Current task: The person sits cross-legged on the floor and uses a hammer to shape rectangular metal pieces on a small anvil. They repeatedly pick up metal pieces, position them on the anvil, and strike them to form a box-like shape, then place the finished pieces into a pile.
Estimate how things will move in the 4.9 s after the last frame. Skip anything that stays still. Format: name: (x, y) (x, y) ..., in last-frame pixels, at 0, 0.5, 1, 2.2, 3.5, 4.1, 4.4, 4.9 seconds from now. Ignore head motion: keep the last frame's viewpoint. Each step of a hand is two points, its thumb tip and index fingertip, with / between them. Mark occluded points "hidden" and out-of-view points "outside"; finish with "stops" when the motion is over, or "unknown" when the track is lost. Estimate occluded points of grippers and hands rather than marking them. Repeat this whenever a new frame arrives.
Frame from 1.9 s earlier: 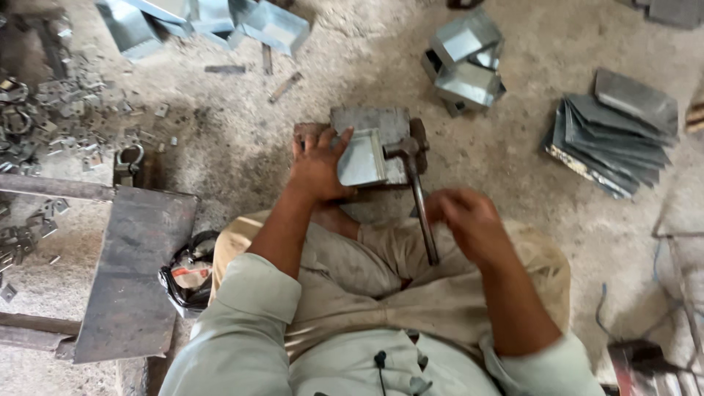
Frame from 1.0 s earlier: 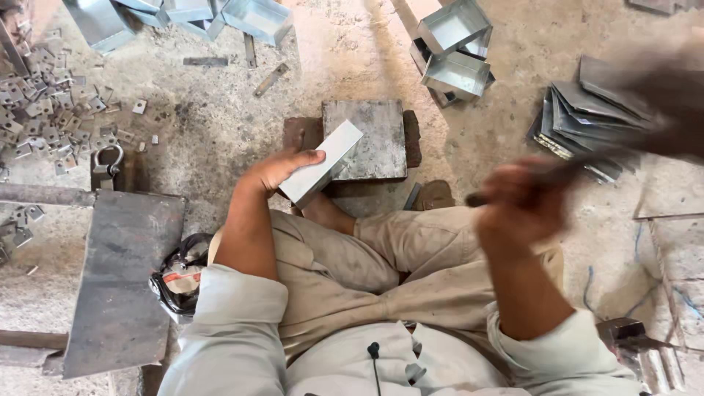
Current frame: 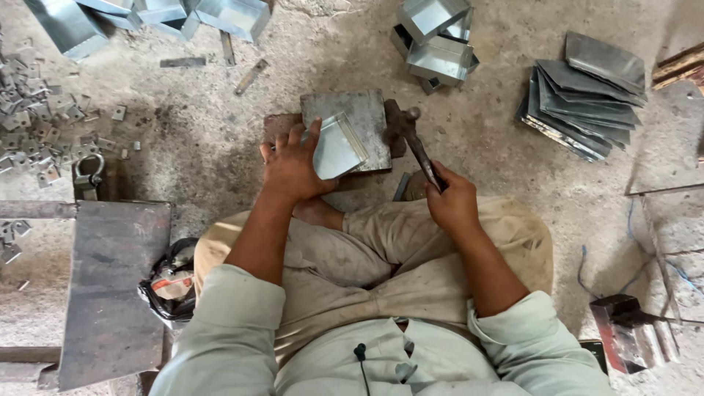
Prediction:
ball-peen hammer: (418, 148) (401, 163) (441, 159) (367, 174) (401, 169) (402, 178) (410, 166) (447, 87)
folded sheet-metal box: (333, 146) (334, 145) (325, 146) (301, 134) (297, 134) (338, 147) (332, 132) (362, 141)
left hand: (335, 189)/(316, 120) (337, 187)/(319, 120) (346, 157)/(309, 124) (272, 121)/(258, 100) (271, 122)/(262, 100) (306, 135)/(318, 109) (308, 125)/(302, 105) (335, 142)/(334, 124)
right hand: (428, 184)/(432, 160) (425, 190)/(426, 168) (442, 169)/(433, 168) (384, 206)/(383, 176) (404, 191)/(405, 182) (398, 182)/(393, 186) (409, 186)/(412, 172) (427, 135)/(445, 102)

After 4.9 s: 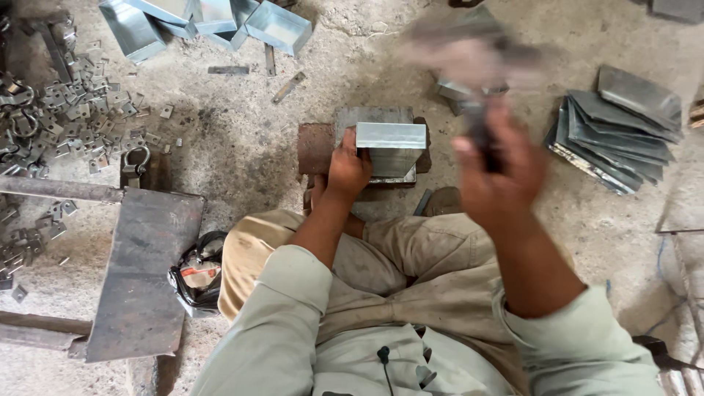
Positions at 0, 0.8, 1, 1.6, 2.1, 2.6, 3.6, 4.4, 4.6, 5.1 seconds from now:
ball-peen hammer: (477, 93) (644, 140) (534, 143) (434, 149) (431, 153) (425, 156) (480, 134) (423, 156) (425, 154) (494, 112)
folded sheet-metal box: (389, 148) (353, 142) (352, 143) (351, 144) (349, 142) (350, 152) (343, 164) (350, 161) (349, 153) (384, 135)
left hand: (363, 148)/(364, 131) (361, 139)/(374, 132) (362, 142)/(375, 134) (358, 146)/(371, 136) (355, 141)/(368, 130) (367, 147)/(354, 118) (355, 154)/(347, 161) (337, 145)/(325, 131) (326, 140)/(322, 128) (360, 147)/(344, 127)
right hand: (456, 139)/(474, 109) (570, 161)/(614, 155) (507, 161)/(522, 155) (431, 165)/(443, 139) (427, 163)/(436, 145) (426, 167)/(432, 151) (471, 160)/(482, 142) (422, 164)/(430, 150) (423, 166)/(432, 149) (475, 146)/(496, 119)

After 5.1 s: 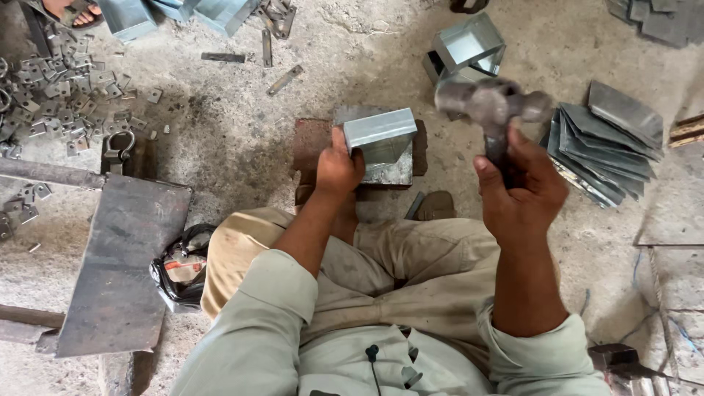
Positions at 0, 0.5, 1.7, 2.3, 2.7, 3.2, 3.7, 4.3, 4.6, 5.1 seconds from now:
ball-peen hammer: (495, 126) (430, 135) (408, 179) (409, 164) (421, 161) (409, 178) (408, 184) (411, 180) (400, 172) (402, 175)
folded sheet-metal box: (381, 140) (380, 140) (318, 135) (330, 138) (326, 136) (320, 151) (302, 151) (237, 50) stops
left hand: (356, 151)/(340, 129) (349, 146)/(326, 116) (303, 144)/(276, 122) (312, 136)/(284, 113) (309, 141)/(287, 113) (308, 145)/(289, 126) (287, 120)/(268, 118) (291, 150)/(283, 146) (313, 158)/(299, 149) (315, 161)/(305, 155)
right hand: (474, 160)/(497, 134) (424, 164)/(437, 138) (407, 192)/(416, 168) (414, 169)/(415, 153) (421, 180)/(428, 160) (405, 185)/(415, 166) (406, 186)/(417, 164) stops

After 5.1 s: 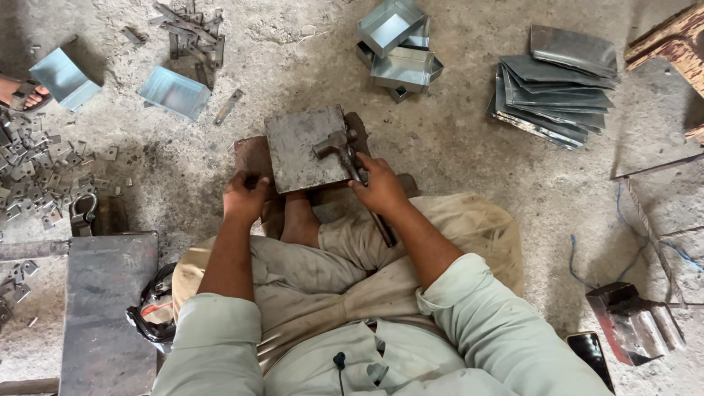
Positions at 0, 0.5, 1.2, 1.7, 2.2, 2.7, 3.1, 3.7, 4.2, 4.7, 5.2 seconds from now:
ball-peen hammer: (352, 171) (354, 174) (352, 179) (352, 179) (352, 179) (362, 173) (370, 168) (369, 155) (387, 151) (429, 109) (377, 107)
folded sheet-metal box: (391, 25) (391, 25) (391, 25) (383, 15) (366, 25) (336, 167) (312, 180) (289, 147) stops
left hand: (265, 179)/(256, 175) (290, 175)/(277, 161) (318, 160)/(300, 137) (317, 159)/(300, 137) (315, 160)/(298, 139) (305, 161)/(314, 163) (293, 177)/(295, 168) (257, 147)/(258, 126) (286, 145)/(289, 126) (290, 144)/(297, 131) (291, 146)/(296, 132)
right hand: (352, 184)/(361, 152) (354, 178)/(363, 145) (375, 86)/(381, 80) (383, 58)/(377, 37) (379, 54)/(370, 37) (369, 214)/(349, 208) (371, 172)/(376, 148) (375, 168)/(377, 149) (383, 175)/(383, 162) (407, 153)/(428, 128) (378, 142)/(388, 119)

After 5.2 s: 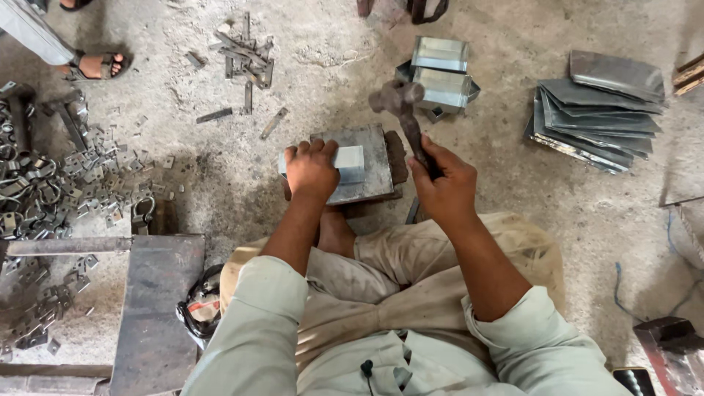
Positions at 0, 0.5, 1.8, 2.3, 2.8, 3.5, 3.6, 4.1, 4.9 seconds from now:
ball-peen hammer: (410, 130) (396, 144) (400, 172) (408, 154) (390, 170) (379, 159) (384, 163) (416, 161) (393, 177)
folded sheet-metal box: (326, 164) (326, 161) (338, 159) (336, 162) (335, 162) (317, 188) (316, 190) (340, 167) (334, 151)
left hand: (327, 164)/(333, 151) (325, 161)/(331, 150) (347, 174)/(321, 136) (337, 202)/(321, 140) (337, 202)/(320, 140) (320, 178)/(304, 169) (320, 181)/(301, 169) (348, 200)/(312, 139) (360, 191)/(306, 137)
right hand: (409, 162)/(420, 140) (405, 172)/(409, 150) (399, 184)/(405, 168) (413, 184)/(419, 166) (401, 193)/(400, 172) (395, 183)/(398, 161) (396, 186)/(398, 163) (417, 181)/(423, 160) (404, 199)/(406, 176)

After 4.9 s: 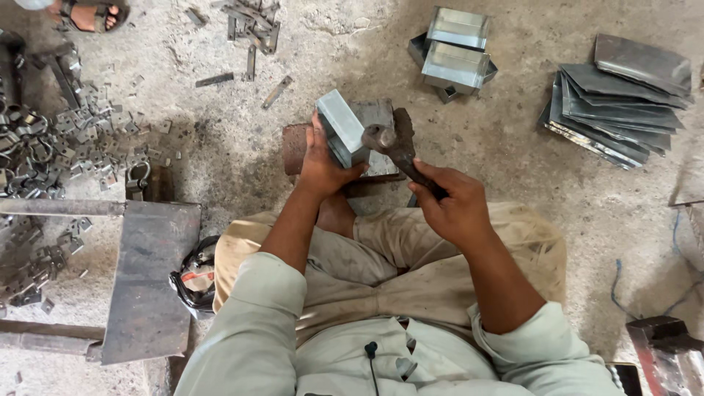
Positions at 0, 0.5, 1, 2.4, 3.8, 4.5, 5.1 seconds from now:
ball-peen hammer: (401, 160) (454, 153) (455, 149) (435, 135) (350, 131) (358, 147) (455, 132)
folded sheet-metal box: (342, 129) (351, 148) (330, 156) (358, 146) (376, 147) (378, 142) (333, 132)
left hand: (366, 172)/(313, 112) (353, 186)/(332, 124) (312, 148)/(283, 127) (336, 149)/(329, 135) (353, 152)/(346, 136) (351, 151)/(343, 137) (327, 139)/(336, 119)
right hand: (413, 185)/(418, 160) (447, 158)/(450, 150) (449, 158)/(453, 150) (438, 169)/(450, 142) (364, 165)/(363, 134) (377, 177)/(373, 150) (446, 157)/(459, 137)

